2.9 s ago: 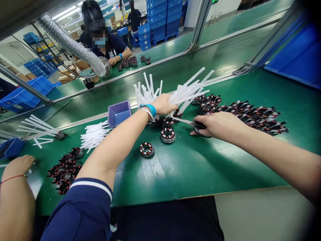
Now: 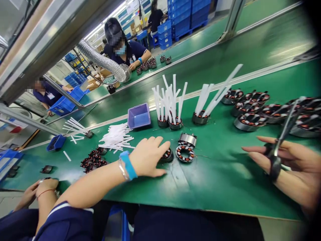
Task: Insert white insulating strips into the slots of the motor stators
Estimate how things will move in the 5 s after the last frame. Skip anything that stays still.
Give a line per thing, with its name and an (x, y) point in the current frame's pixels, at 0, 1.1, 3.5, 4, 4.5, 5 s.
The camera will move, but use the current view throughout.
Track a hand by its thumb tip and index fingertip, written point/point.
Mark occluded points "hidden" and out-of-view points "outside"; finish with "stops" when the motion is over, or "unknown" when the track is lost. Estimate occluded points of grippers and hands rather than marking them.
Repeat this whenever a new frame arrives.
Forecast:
black-handled scissors: (278, 147) (279, 150) hidden (265, 192) (233, 183) (223, 177)
trimmed motor stator: (166, 156) (157, 167) (110, 170) stops
motor stator with white strips: (201, 118) (201, 118) (197, 138) (195, 157) (195, 161) (200, 159)
left hand: (165, 170)/(168, 147) (161, 174)/(155, 165) (215, 139)/(188, 116) (209, 172)/(184, 153) (210, 161)/(200, 162) (215, 155)/(198, 159)

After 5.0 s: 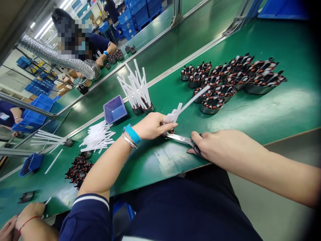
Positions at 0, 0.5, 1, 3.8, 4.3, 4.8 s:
black-handled scissors: (191, 143) (218, 149) (192, 133) (192, 139) (203, 136) (212, 153)
motor stator with white strips: (169, 133) (164, 132) (166, 133) (190, 111) stops
motor stator with white strips: (148, 109) (148, 109) (148, 109) (148, 110) (154, 112) (163, 135)
small bunch of white strip offcuts: (173, 116) (133, 103) (172, 113) hidden hidden hidden
left hand: (179, 126)/(169, 134) (150, 105)/(146, 119) (179, 120)/(167, 127) (148, 112)/(134, 109) (159, 114)/(151, 110) (169, 138)/(156, 133)
right hand: (191, 146)/(198, 143) (211, 153)/(223, 149) (193, 138)/(201, 132) (186, 140)/(190, 133) (197, 142)/(203, 132) (209, 155)/(210, 151)

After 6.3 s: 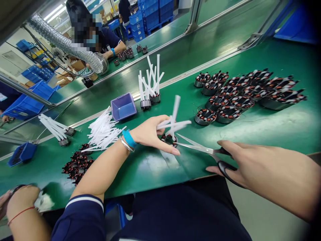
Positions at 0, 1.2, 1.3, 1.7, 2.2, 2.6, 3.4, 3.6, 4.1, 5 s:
black-handled scissors: (216, 154) hidden hidden hidden hidden (224, 156) (197, 143) (191, 148) (177, 146) (183, 138)
motor stator with white strips: (169, 141) (174, 144) (176, 138) (182, 120) (191, 116) stops
motor stator with white strips: (145, 104) (145, 104) (145, 104) (145, 104) (146, 101) (156, 123) (158, 133) (156, 132) (156, 132) (155, 135)
bunch of white strip offcuts: (173, 125) (192, 144) (194, 156) (190, 113) (143, 93) (154, 116) (131, 129) (154, 115) (170, 114) (174, 112)
left hand: (176, 148)/(171, 127) (177, 146)/(172, 138) (180, 149)/(182, 150) (194, 124)/(184, 115) (154, 99)/(141, 95) (165, 123)/(154, 119) (158, 137)/(142, 126) (170, 134)/(152, 126) (167, 125)/(162, 128) (169, 122)/(160, 124)

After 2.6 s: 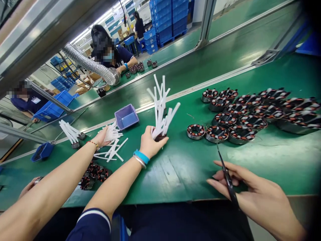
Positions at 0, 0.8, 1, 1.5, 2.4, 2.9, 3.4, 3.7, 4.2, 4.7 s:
black-handled scissors: (228, 179) (200, 161) (195, 165) (179, 161) (186, 154) (206, 157) (245, 175) (243, 176) (243, 173) (226, 170)
motor stator with white strips: (160, 136) (160, 146) (158, 145) (158, 145) (157, 148) (156, 146) (164, 143) (181, 135) (199, 127) (199, 127)
motor stator with white strips: (161, 111) (161, 111) (161, 111) (161, 111) (161, 111) (161, 111) (161, 111) (161, 111) (161, 111) (165, 129)
bunch of white strip offcuts: (159, 129) (135, 140) (156, 129) (172, 129) (176, 128) (155, 118) (181, 143) (177, 133) (162, 110) (160, 120)
left hand: (168, 137)/(158, 132) (159, 150)/(145, 137) (170, 149)/(154, 139) (169, 140)/(165, 142) (171, 137)/(162, 138) (153, 127)/(155, 128) (172, 147)/(171, 141) (188, 146)/(175, 135) (180, 114)/(165, 109) (175, 132)/(161, 127)
right hand: (210, 178)/(213, 165) (189, 168)/(190, 155) (201, 171)/(202, 163) (178, 167)/(190, 167) (182, 160)/(195, 157) (196, 162)/(209, 161) (224, 167)/(235, 159) (226, 169)/(235, 163) (224, 167)/(231, 159) (216, 172)/(225, 167)

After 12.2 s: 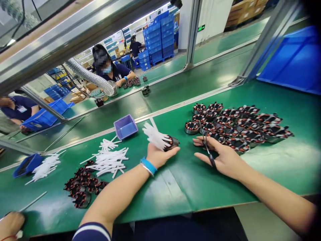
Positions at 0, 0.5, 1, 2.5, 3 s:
black-handled scissors: (207, 149) (228, 191) hidden (200, 175) (192, 167)
motor stator with white strips: (173, 142) (184, 152) stops
motor stator with white strips: (166, 144) (157, 153) (163, 163) stops
left hand: (178, 148)/(171, 141) (169, 161)/(161, 149) (170, 171)/(161, 155) (175, 155)/(159, 155) (170, 146)/(164, 153)
right hand: (195, 153)/(194, 140) (213, 189)/(212, 166) unknown

